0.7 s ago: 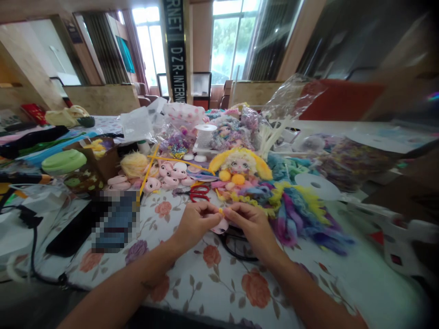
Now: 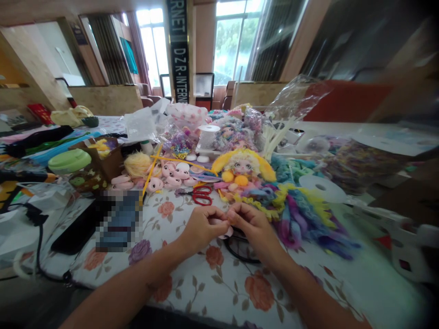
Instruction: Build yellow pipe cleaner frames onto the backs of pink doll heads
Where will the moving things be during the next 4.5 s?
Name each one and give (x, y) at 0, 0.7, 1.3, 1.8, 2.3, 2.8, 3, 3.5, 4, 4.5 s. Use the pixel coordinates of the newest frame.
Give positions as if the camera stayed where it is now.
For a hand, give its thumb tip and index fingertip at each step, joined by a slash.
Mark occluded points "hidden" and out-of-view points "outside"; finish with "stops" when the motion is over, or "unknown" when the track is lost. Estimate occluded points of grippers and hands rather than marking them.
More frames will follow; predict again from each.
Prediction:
pink doll head: (223, 228) (183, 187) (181, 186) (183, 188) (181, 185) (183, 187) (186, 188) (197, 196) (216, 204) (224, 211)
short yellow pipe cleaner: hidden hidden hidden hidden (205, 186) (209, 190) (211, 189) (232, 187) (235, 205) (237, 210)
left hand: (229, 222)/(227, 224) (178, 180)/(177, 178) (176, 180)/(176, 178) (178, 180)/(177, 179) (184, 183)/(187, 176) (188, 184)/(193, 179) (189, 186)/(193, 178) (198, 189)/(198, 183) (220, 208)/(216, 188) (221, 205)/(221, 202)
right hand: (229, 209)/(232, 219) (216, 194)/(204, 188) (208, 184)/(204, 183) (205, 185)/(202, 187) (206, 188)/(210, 194) (209, 189)/(210, 194) (210, 184)/(211, 186) (233, 189)/(229, 186) (236, 210)/(238, 213) (236, 212)/(239, 217)

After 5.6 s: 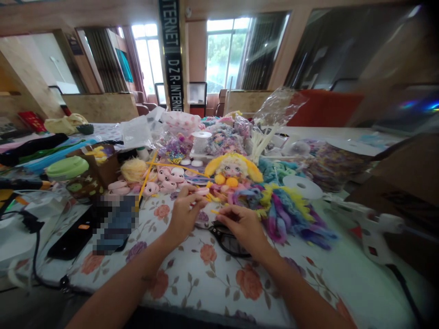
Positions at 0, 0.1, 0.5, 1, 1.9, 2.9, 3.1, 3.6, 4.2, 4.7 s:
pink doll head: (200, 196) (187, 185) (173, 236) (200, 200) (217, 203) (208, 199) stops
short yellow pipe cleaner: (215, 212) (220, 207) (230, 202) (221, 207) stops
left hand: (205, 197)/(208, 201) (191, 186)/(195, 191) (167, 264)/(177, 263) (204, 199)/(197, 195) (219, 210)/(216, 209) (215, 212)/(220, 208) (215, 212)/(221, 208) stops
right hand: (218, 215)/(218, 216) (221, 211)/(223, 213) (231, 204)/(235, 210) (224, 209)/(225, 212) (226, 210)/(228, 216) (223, 208)/(222, 211) stops

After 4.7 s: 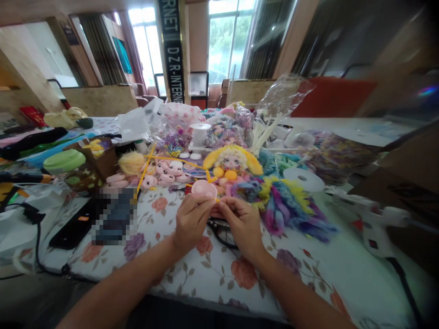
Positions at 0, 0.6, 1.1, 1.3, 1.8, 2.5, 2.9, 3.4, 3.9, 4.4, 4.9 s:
pink doll head: (204, 192) (210, 198) (208, 198) (208, 199) (207, 200) (208, 198) (220, 191) (209, 187) (211, 189) stops
short yellow pipe cleaner: (215, 201) hidden hidden hidden hidden hidden (226, 192) (217, 194) (220, 197) (220, 197) (216, 196)
left hand: (211, 205)/(219, 201) (207, 211)/(213, 198) (69, 241)/(60, 230) (66, 250)/(59, 236) (68, 249)/(57, 237) (114, 221)/(104, 214) (225, 198)/(229, 193) (214, 197)/(219, 196) (215, 201)/(220, 198) stops
right hand: (218, 201)/(217, 204) (219, 198)/(220, 200) (219, 198)/(221, 199) (217, 199)/(220, 199) (217, 199)/(220, 199) (219, 196)/(221, 199) (230, 194)/(230, 197) (221, 197)/(220, 200) (223, 197)/(223, 200) (223, 200)/(223, 203) (220, 199)/(221, 201)

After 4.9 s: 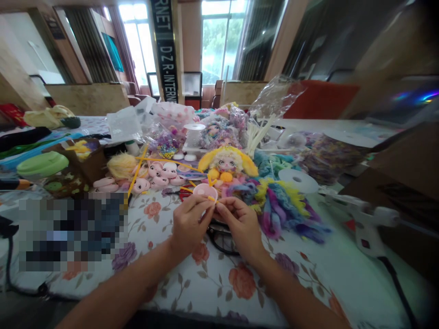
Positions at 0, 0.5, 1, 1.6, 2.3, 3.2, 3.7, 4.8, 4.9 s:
pink doll head: (205, 195) (205, 195) (207, 197) (207, 195) (205, 193) (207, 196) (203, 193) (208, 202) (209, 203)

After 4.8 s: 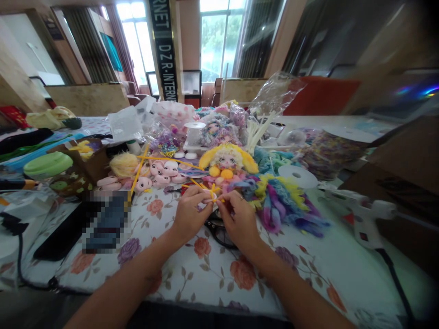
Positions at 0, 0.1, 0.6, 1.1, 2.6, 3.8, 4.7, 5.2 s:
pink doll head: (209, 198) (210, 200) (216, 205) (217, 207) (208, 197) (207, 191) (212, 207) (209, 213)
short yellow pipe cleaner: (216, 196) (217, 196) (222, 206) (216, 197) (212, 207) (217, 203) (213, 200) (214, 204)
left hand: (213, 200)/(216, 201) (215, 202)/(216, 203) (222, 210)/(223, 210) (218, 206)/(219, 208) (210, 202)/(213, 207) (213, 202)/(218, 206) (216, 205)/(214, 204) (216, 209)/(216, 211)

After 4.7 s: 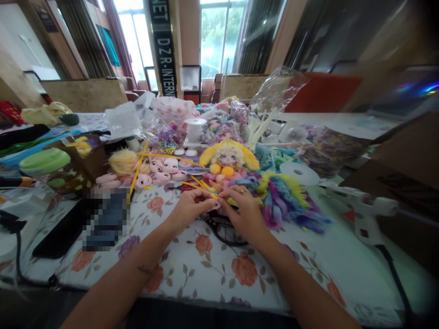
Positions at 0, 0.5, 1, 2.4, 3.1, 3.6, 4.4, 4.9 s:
pink doll head: (213, 205) (211, 210) (214, 215) (215, 206) (218, 219) (215, 223) (216, 212) (217, 219)
left hand: (218, 202)/(216, 201) (218, 206)/(218, 208) (216, 204)/(219, 205) (214, 195)/(212, 195) (218, 204)/(217, 202) (215, 200)/(215, 197) (209, 193)/(208, 194) (215, 202)/(211, 204)
right hand: (222, 197)/(219, 200) (220, 203)/(220, 204) (219, 200)/(224, 203) (215, 201)/(217, 204) (214, 210)/(216, 219) (211, 210)/(212, 216) (214, 203)/(211, 203) (212, 210)/(210, 213)

